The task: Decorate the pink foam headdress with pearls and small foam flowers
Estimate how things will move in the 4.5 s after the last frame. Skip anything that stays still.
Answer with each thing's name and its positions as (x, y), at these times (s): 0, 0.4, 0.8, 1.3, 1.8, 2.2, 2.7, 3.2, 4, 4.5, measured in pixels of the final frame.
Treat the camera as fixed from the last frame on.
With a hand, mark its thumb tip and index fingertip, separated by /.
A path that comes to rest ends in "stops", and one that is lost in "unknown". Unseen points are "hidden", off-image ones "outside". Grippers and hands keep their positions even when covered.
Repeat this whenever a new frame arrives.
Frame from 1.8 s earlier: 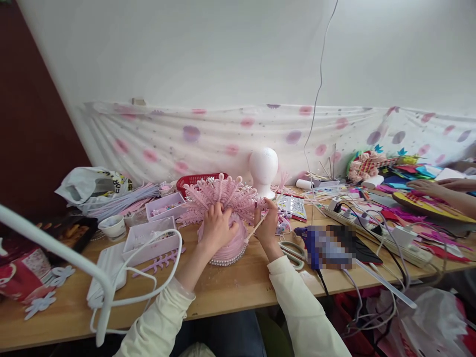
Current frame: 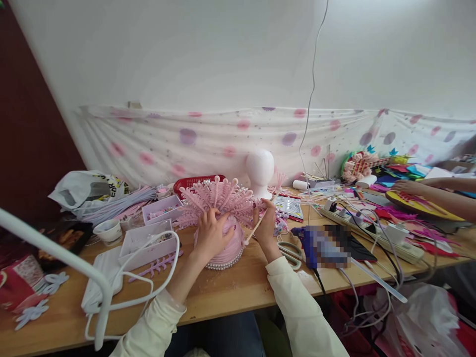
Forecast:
wooden stick with white tip: (258, 224) (257, 226) (258, 224) (257, 224) (258, 225) (257, 225) (276, 256) (259, 246) (256, 246) (251, 244)
left hand: (230, 227)/(228, 214) (233, 224)/(229, 213) (232, 226)/(229, 216) (230, 217)/(230, 213) (228, 218)/(232, 211) (227, 218)/(232, 211) (228, 217)/(233, 213) (229, 230)/(231, 216) stops
right hand: (257, 206)/(261, 199) (256, 207)/(260, 199) (257, 207)/(259, 200) (258, 206)/(260, 199) (258, 206)/(260, 199) (261, 205)/(265, 200) (274, 225)/(266, 216) (247, 227)/(237, 226) (242, 225)/(236, 226) (238, 225)/(233, 225)

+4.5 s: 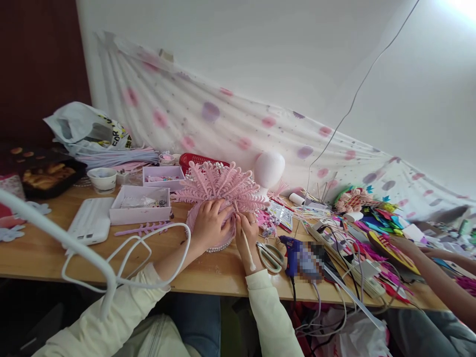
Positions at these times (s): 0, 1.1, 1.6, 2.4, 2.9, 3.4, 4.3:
wooden stick with white tip: (245, 238) (250, 243) (260, 226) (265, 212) (266, 215) (264, 215) (258, 217)
right hand: (238, 216)/(232, 215) (248, 226)/(241, 218) (263, 208)/(266, 206) (264, 197)/(266, 197) (268, 201)/(269, 198) (267, 200)/(264, 198) (264, 201)/(260, 199)

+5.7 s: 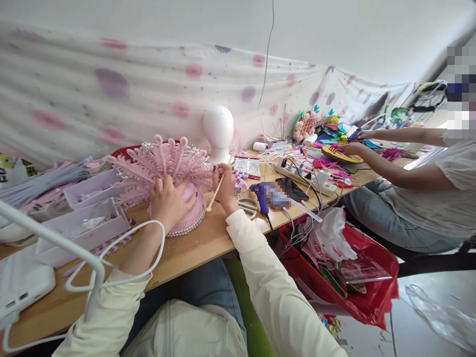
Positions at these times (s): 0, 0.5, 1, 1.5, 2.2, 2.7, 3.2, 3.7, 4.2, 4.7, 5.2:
wooden stick with white tip: (217, 189) (217, 190) (219, 189) (219, 190) (194, 251) (186, 242) (194, 228) (187, 242) (187, 245) (186, 248) (190, 245)
left hand: (193, 194)/(188, 181) (193, 194)/(188, 181) (193, 194)/(185, 181) (174, 198)/(175, 188) (169, 257)/(178, 237) (169, 257)/(172, 228) (166, 235)/(175, 220) (149, 234)/(160, 222) (149, 243)/(169, 222) stops
right hand: (216, 170)/(216, 168) (217, 168)/(216, 166) (219, 168)/(218, 166) (221, 170)/(221, 170) (189, 229)/(180, 235) (180, 224)/(179, 241) (190, 219)/(183, 224) (182, 222)/(172, 216) (184, 224)/(174, 221) (187, 223)/(176, 222) (189, 220)/(180, 220)

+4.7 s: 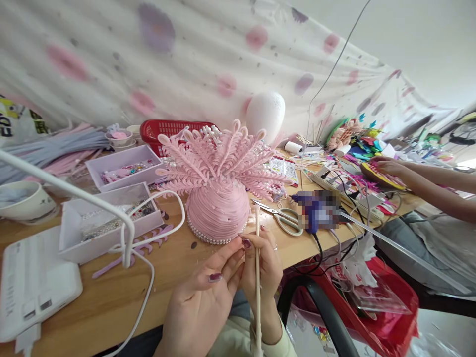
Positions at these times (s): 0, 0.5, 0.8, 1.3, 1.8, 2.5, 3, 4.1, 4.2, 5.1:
wooden stick with white tip: (258, 281) (260, 276) (257, 270) (265, 269) (263, 266) (263, 258) (270, 273) (268, 293) (266, 291) (315, 232)
left hand: (215, 269)/(238, 240) (206, 266)/(233, 237) (207, 259)/(232, 236) (231, 273)/(243, 242) (231, 272)/(237, 240) (243, 264)/(239, 239) (239, 280)/(238, 242) (217, 268)/(221, 272) (212, 264)/(217, 269) (195, 225)/(196, 229)
right hand: (250, 242)/(240, 240) (251, 238)/(241, 237) (244, 236)/(236, 231) (255, 237)/(246, 239) (250, 241)/(239, 238) (255, 238)/(244, 240) (255, 242)/(241, 236) (218, 263)/(228, 274) (221, 261)/(229, 273) (332, 221)/(306, 212)

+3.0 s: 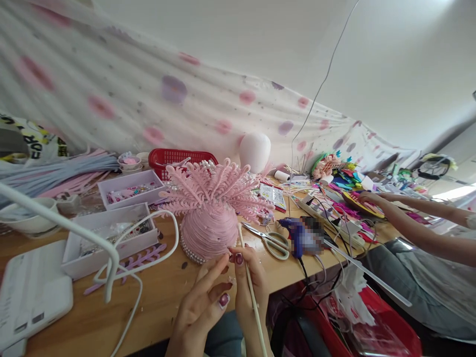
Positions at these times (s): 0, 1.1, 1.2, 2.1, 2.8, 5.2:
pink foam headdress: (212, 209) (212, 209) (212, 209) (212, 209) (218, 215) (220, 214)
wooden stick with white tip: (251, 288) (246, 302) (245, 301) (288, 249) (249, 258) hidden
left hand: (223, 292)/(224, 259) (204, 276)/(207, 284) (200, 272)/(204, 281) (188, 243)/(188, 248) (209, 264)/(197, 235) (238, 305)/(245, 274)
right hand: (239, 258)/(228, 254) (205, 274)/(214, 287) (208, 272)/(214, 286) (300, 240)/(281, 232) (239, 230)/(249, 223) (271, 210)/(263, 207)

